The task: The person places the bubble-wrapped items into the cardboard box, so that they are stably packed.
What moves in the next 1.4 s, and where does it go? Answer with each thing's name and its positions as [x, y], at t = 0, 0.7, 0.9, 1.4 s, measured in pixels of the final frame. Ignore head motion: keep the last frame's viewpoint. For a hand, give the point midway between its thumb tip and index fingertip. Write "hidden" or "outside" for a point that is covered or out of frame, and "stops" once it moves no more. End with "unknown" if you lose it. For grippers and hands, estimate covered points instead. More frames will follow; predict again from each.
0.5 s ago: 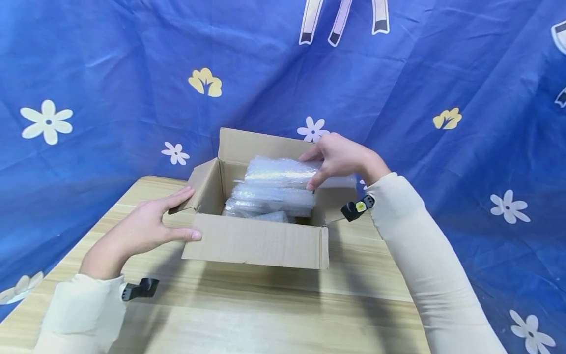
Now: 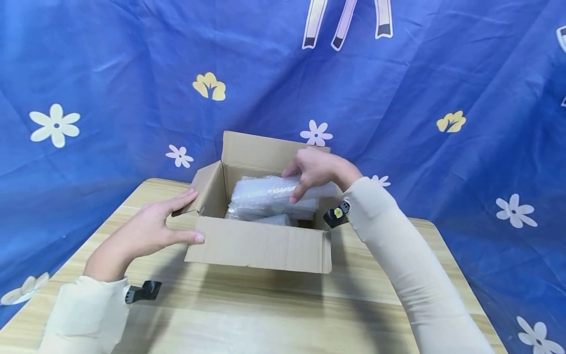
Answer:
long bubble-wrapped item: [286, 192] [276, 211] stops
right hand: [271, 190] [262, 207] [265, 204] [277, 195]

